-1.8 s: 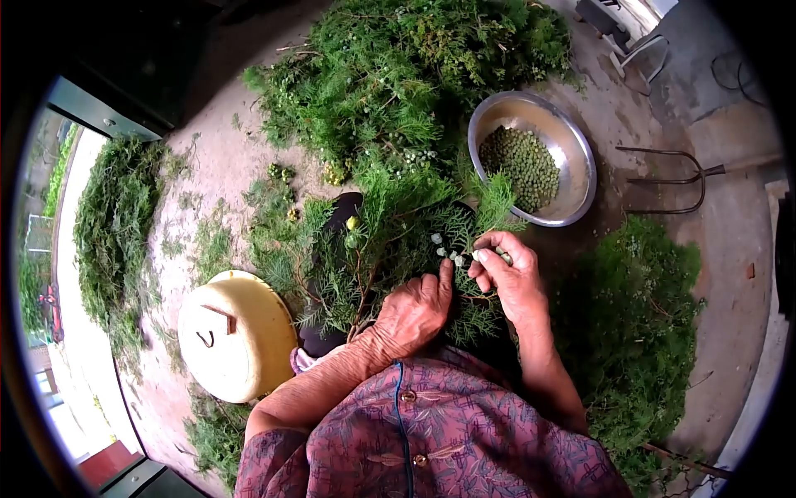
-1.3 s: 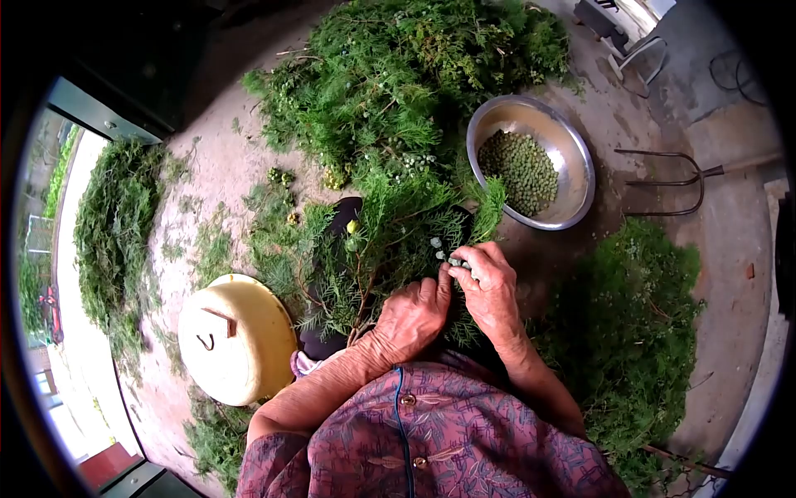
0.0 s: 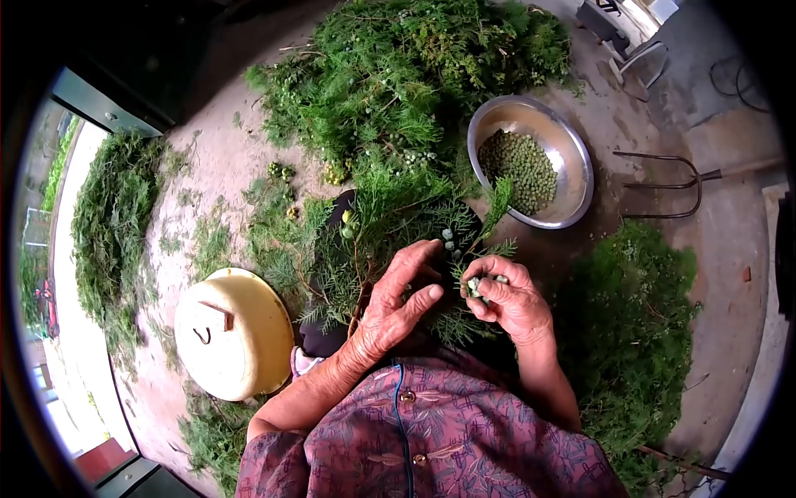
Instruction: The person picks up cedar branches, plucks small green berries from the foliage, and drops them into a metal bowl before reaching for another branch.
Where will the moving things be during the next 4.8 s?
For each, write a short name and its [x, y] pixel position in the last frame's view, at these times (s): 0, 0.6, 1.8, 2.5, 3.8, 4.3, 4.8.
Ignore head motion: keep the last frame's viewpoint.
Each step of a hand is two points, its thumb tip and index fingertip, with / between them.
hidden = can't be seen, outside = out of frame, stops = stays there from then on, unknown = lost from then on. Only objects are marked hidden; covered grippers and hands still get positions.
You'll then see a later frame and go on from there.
handful of green berries: [480, 286] [499, 255] [538, 230] [538, 243] [460, 242] [550, 162] hidden
left hand: [441, 296]/[438, 248] [447, 301]/[451, 292] [454, 295]/[455, 264] [453, 293]/[450, 287] [446, 298]/[455, 267] [447, 302]/[455, 270] [353, 252]/[339, 245]
right hand: [484, 283]/[470, 277] [508, 248]/[495, 240] [541, 223]/[534, 217] [543, 228]/[542, 224] [465, 237]/[459, 232] [568, 164]/[551, 157] [439, 209]/[428, 197]

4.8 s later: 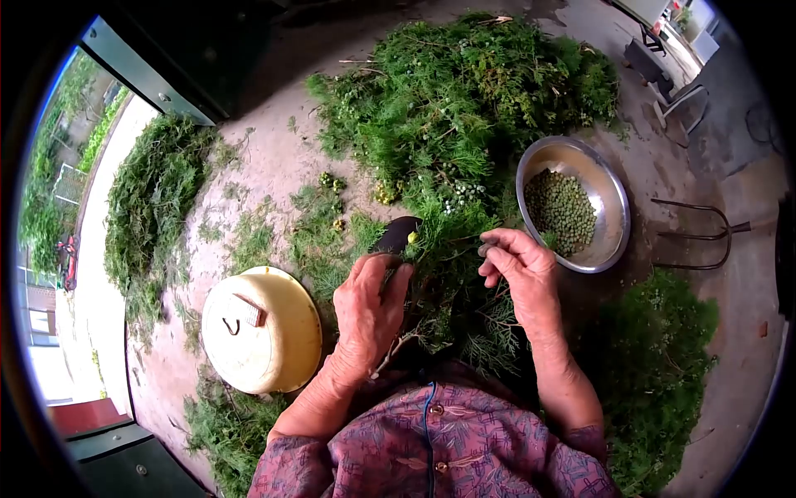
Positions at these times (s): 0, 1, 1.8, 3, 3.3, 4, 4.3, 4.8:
cedar branch: [443, 276] [458, 273] [460, 258] [461, 267] [457, 273] [458, 273] [453, 275] [451, 272]
handful of green berries: [485, 249] hidden [435, 288] [463, 269] [507, 254] [491, 257] [492, 259] [494, 264]
left hand: [410, 277]/[398, 268] [422, 280]/[424, 282] [418, 287]/[421, 271] [445, 295]/[445, 285] [438, 291]/[438, 283] [437, 290]/[438, 283] [424, 281]/[430, 280] [418, 280]/[415, 277]
right hand: [493, 249]/[484, 236] [420, 360]/[425, 355] [437, 295]/[440, 273] [465, 267]/[461, 268] [517, 243]/[504, 247] [489, 251]/[485, 250] [455, 276]/[449, 257] [501, 254]/[490, 258]

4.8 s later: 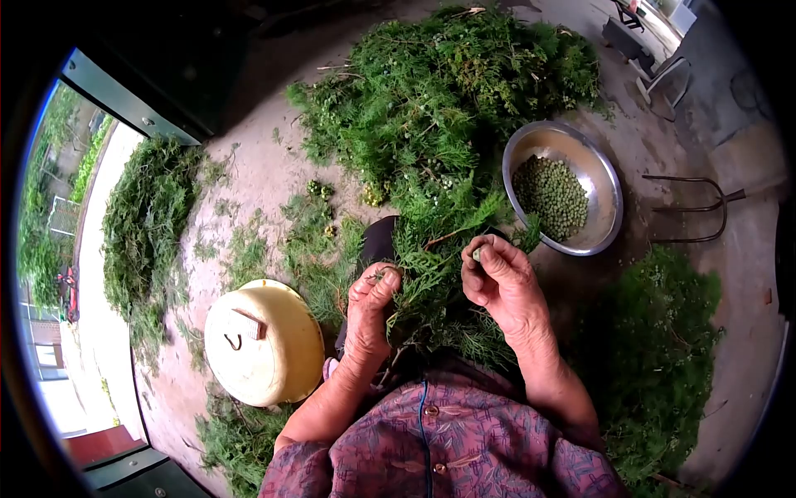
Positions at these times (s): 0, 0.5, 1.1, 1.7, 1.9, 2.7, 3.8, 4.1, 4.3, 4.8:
cedar branch: [435, 268] [423, 269] [438, 268] [444, 267] [445, 272] [407, 284] [401, 273] [408, 274] [419, 281] [413, 260]
handful of green berries: [478, 255] hidden hidden [537, 228] hidden hidden hidden hidden hidden hidden
left hand: [402, 278]/[400, 276] [415, 298]/[402, 283] [417, 295]/[424, 285] [400, 294]/[400, 268] [392, 268]/[396, 253] [349, 260]/[336, 253] [341, 279]/[326, 265] [351, 269]/[334, 248] [364, 278]/[339, 246] [449, 286]/[441, 286]
right hand: [484, 244]/[473, 250] [430, 267]/[417, 249] [446, 283]/[438, 266] [553, 207]/[539, 208] [613, 181]/[595, 181] [475, 270]/[473, 266] [482, 218]/[481, 225] [547, 186]/[529, 181] [477, 233]/[467, 229] [470, 249]/[465, 245]

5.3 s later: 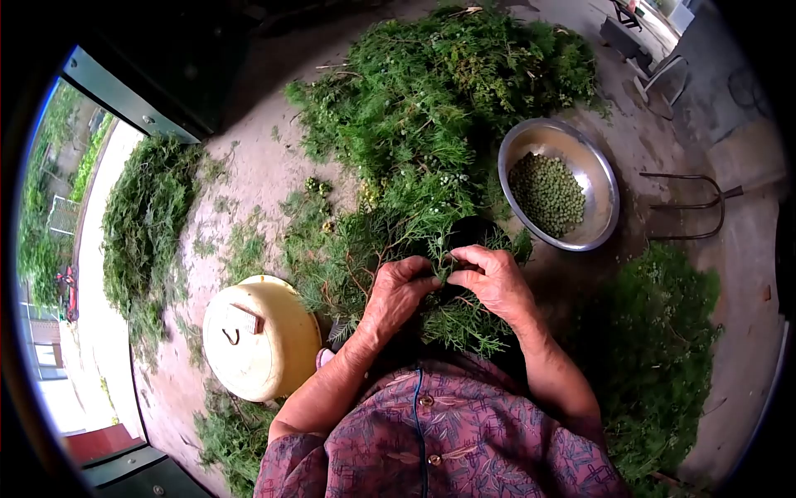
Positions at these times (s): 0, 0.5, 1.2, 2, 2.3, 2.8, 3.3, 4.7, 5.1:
cedar branch: [410, 255] [407, 252] [409, 250] [416, 263] [404, 272] [390, 237] [249, 121] hidden hidden
cedar branch: hidden hidden hidden hidden hidden hidden hidden [419, 48] [334, 86]
left hand: [437, 283]/[438, 274] [441, 279]/[439, 273] [437, 270]/[438, 276] [441, 334]/[446, 307] [393, 356]/[364, 335] [357, 312]/[349, 293] [233, 258]/[241, 255] [358, 170]/[346, 155] [355, 171]/[331, 152]
right hand: [453, 279]/[451, 259] [477, 256]/[475, 244] [447, 267]/[451, 259] [598, 184]/[584, 174] [514, 236]/[504, 224] [558, 218]/[552, 201] [484, 197]/[475, 188] [417, 202]/[424, 201] [406, 218]/[406, 210]

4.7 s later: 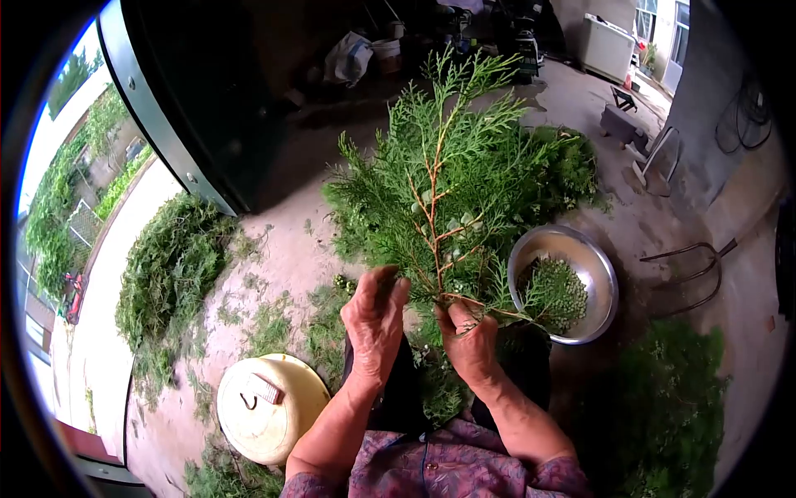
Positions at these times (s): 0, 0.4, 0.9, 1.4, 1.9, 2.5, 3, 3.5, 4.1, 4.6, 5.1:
cedar branch: [448, 193] [387, 219] [379, 274] [379, 308] [393, 323] [386, 317] [395, 313] [395, 307] [395, 307] [388, 303] [401, 297]
handful of green berries: hidden hidden hidden hidden hidden hidden hidden [412, 326] hidden hidden [441, 295]
left hand: [402, 286]/[394, 274] [401, 287]/[386, 272] [358, 307]/[352, 291] [368, 335]/[366, 315] [397, 362]/[394, 339] [392, 346]/[391, 334] [396, 348]/[394, 334] [394, 343]/[387, 328] [395, 338]/[391, 330] [398, 330]/[395, 323] [403, 329]/[399, 320]
right hand: [441, 310]/[446, 310] [431, 321]/[432, 316] [436, 363]/[440, 339] [426, 389]/[416, 377] [403, 390]/[400, 381] [412, 352]/[404, 337] [411, 352]/[402, 343] [413, 329]/[411, 321] [387, 360]/[381, 360] [418, 319]/[420, 311] [446, 291]/[442, 288]

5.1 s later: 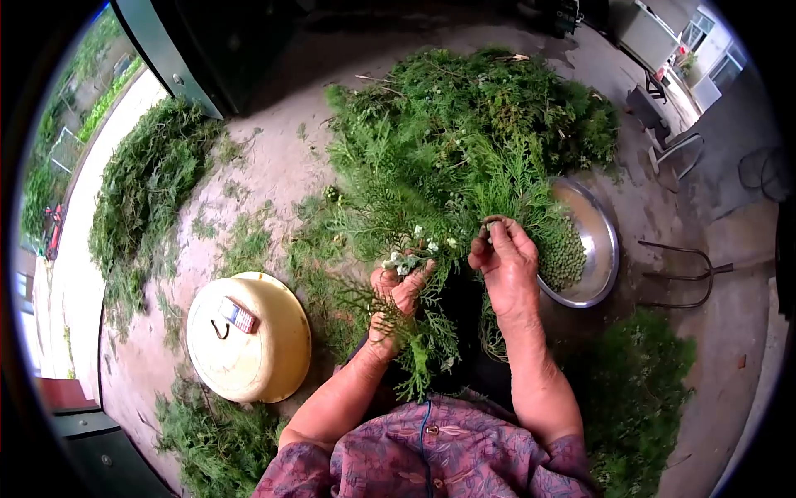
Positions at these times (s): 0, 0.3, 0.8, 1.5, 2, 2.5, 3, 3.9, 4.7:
cedar branch: [429, 224] [429, 222] [426, 242] [421, 235] [421, 221] [418, 225] [435, 218] [448, 209] [453, 202]
handful of green berries: [485, 232] [463, 237] [529, 217] [495, 228] [467, 238] [479, 223] [463, 234] [437, 253] [432, 248]
left hand: [427, 265]/[422, 253] [430, 265]/[420, 254] [439, 262]/[437, 259] [437, 264]/[434, 259] [439, 264]/[434, 261] [441, 261]/[438, 259] [431, 272]/[423, 271] [436, 266]/[436, 272] [442, 266]/[437, 265]
right hand: [493, 227]/[488, 223] [473, 241]/[468, 227] [535, 207]/[528, 201] [473, 225]/[474, 224] [446, 246]/[444, 225] [484, 198]/[472, 205] [427, 262]/[423, 243] [424, 254]/[426, 234] [437, 255]/[426, 236]

